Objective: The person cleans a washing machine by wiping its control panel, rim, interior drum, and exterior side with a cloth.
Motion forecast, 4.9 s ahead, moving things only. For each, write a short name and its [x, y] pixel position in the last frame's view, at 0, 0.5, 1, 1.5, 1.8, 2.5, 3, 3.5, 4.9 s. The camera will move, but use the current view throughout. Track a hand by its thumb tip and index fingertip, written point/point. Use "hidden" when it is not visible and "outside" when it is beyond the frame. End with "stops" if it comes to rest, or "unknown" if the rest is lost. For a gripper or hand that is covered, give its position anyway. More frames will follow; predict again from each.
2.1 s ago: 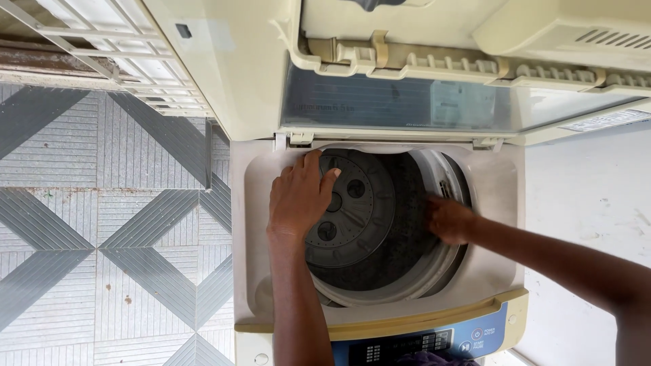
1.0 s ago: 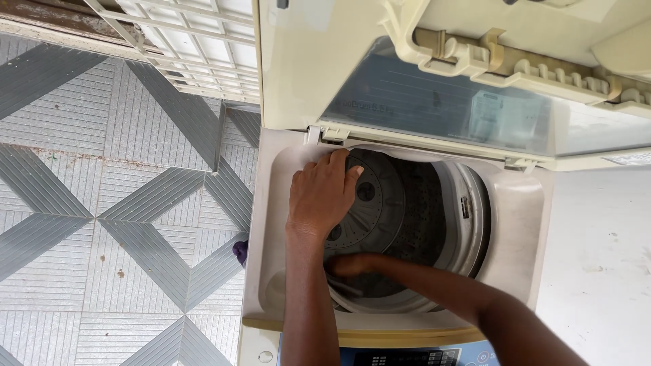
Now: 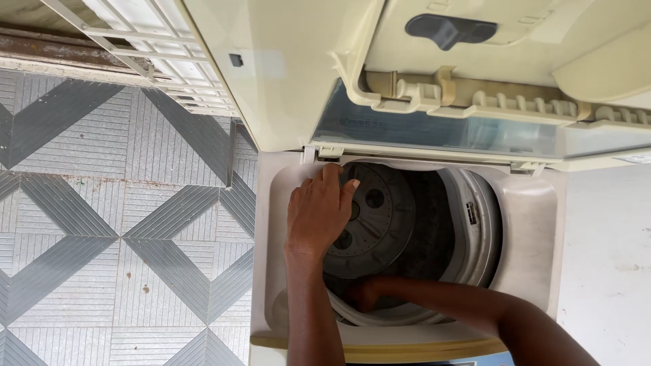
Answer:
grey cleaning cloth: [351, 296] [374, 299] [394, 302] [379, 305] [369, 307] [398, 323] [430, 332] [434, 355] outside
left hand: [355, 179]/[338, 176] [352, 180]/[337, 173] [352, 178]/[336, 171] [353, 178]/[338, 172] [354, 179]/[338, 173] [362, 181]/[344, 176] [367, 184]/[346, 180] [410, 204]/[391, 190] outside
right hand: [321, 271]/[311, 272] [313, 196]/[307, 205] [393, 304]/[384, 295] [446, 240]/[435, 226] [353, 296]/[355, 296] [406, 322]/[410, 323] [426, 364]/[426, 332] outside/[440, 350] outside

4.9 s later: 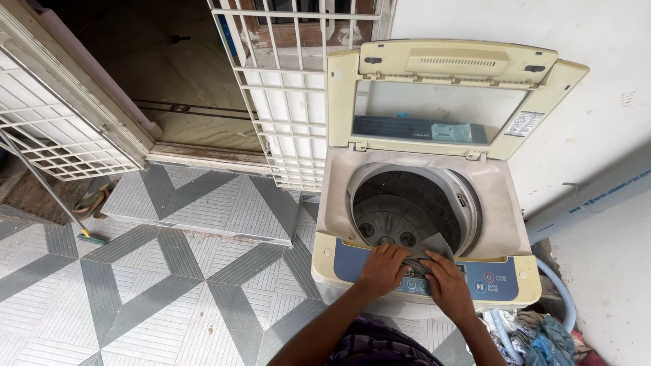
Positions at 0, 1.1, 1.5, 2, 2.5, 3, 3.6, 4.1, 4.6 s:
grey cleaning cloth: [423, 256] [381, 260] [391, 222] [376, 265] [340, 248] [384, 264] [500, 275] [440, 281] [338, 249]
left hand: [408, 268]/[408, 253] [378, 246]/[374, 235] [350, 246]/[359, 242] [380, 261]/[376, 244] [343, 250]/[338, 232] [388, 267]/[385, 247] [500, 279]/[490, 268] [445, 280]/[438, 258] [343, 251]/[339, 231]
right hand: [426, 275]/[422, 261] [402, 246]/[399, 239] [436, 245]/[425, 233] [381, 265]/[381, 246] [343, 253]/[349, 240] [390, 264]/[394, 249] [499, 267]/[499, 261] [443, 273]/[446, 261] [338, 246]/[345, 238]

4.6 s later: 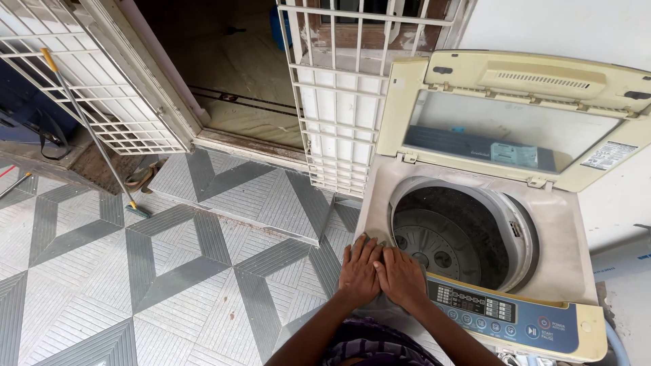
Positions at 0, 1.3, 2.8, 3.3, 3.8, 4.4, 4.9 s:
grey cleaning cloth: [376, 262] [539, 317] [373, 259] [468, 301] [577, 326] [424, 282] [384, 261]
left hand: [381, 265]/[379, 243] [544, 331]/[541, 300] [383, 263]/[372, 238] [471, 303]/[461, 273] [573, 337]/[573, 301] [430, 293]/[421, 263] [398, 264]/[388, 241]
right hand: [377, 260]/[385, 251] [548, 321]/[549, 303] [383, 263]/[388, 253] [473, 302]/[475, 284] [578, 337]/[583, 314] [427, 295]/[435, 268] [398, 274]/[402, 254]

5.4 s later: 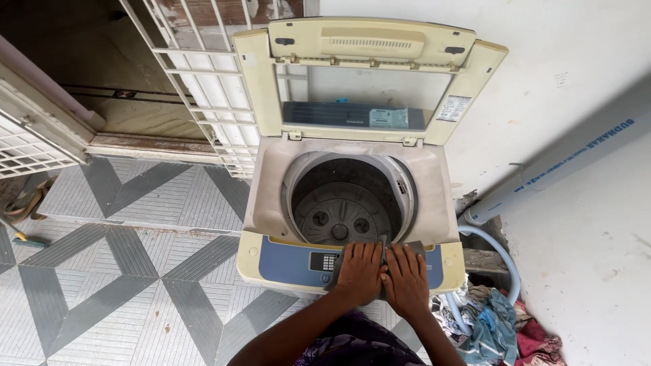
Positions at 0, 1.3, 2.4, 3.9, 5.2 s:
grey cleaning cloth: [381, 264] [277, 253] [270, 189] [279, 226] [292, 179]
left hand: [384, 268]/[377, 244] [290, 265]/[281, 242] [283, 189]/[265, 174] [293, 231]/[292, 223] [299, 168]/[297, 169]
right hand: [384, 273]/[388, 250] [293, 274]/[297, 247] [272, 209]/[279, 192] [262, 250]/[257, 239] [271, 182]/[282, 181]

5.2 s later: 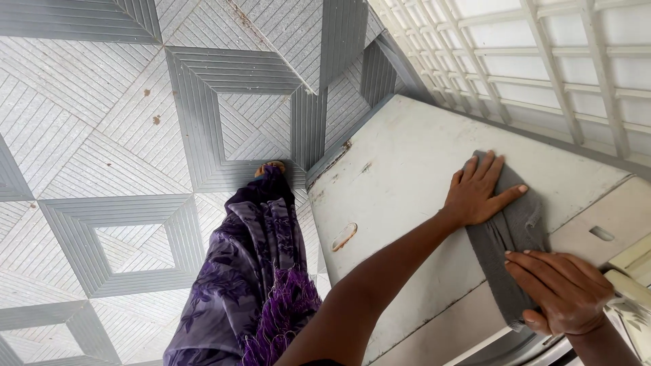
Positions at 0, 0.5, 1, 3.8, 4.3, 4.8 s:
grey cleaning cloth: [509, 236] [480, 270] [386, 221] [305, 148] [377, 117] [334, 184]
left hand: [521, 193]/[499, 157] [450, 242]/[427, 210] [384, 220]/[377, 202] [311, 159]/[301, 152] [369, 123]/[346, 117] [332, 203]/[322, 183]
right hand: [523, 303]/[511, 262] [529, 286]/[530, 267] [453, 248]/[454, 222] unknown

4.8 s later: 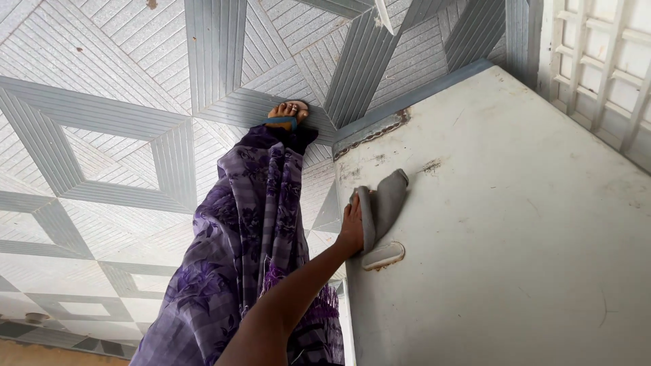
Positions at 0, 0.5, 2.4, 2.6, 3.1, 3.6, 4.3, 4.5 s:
grey cleaning cloth: [380, 208] [393, 209] [395, 201] [411, 310] outside outside outside outside
left hand: [370, 231]/[366, 201] [378, 237]/[375, 207] [382, 221]/[384, 194] [404, 320]/[413, 286] outside outside outside outside

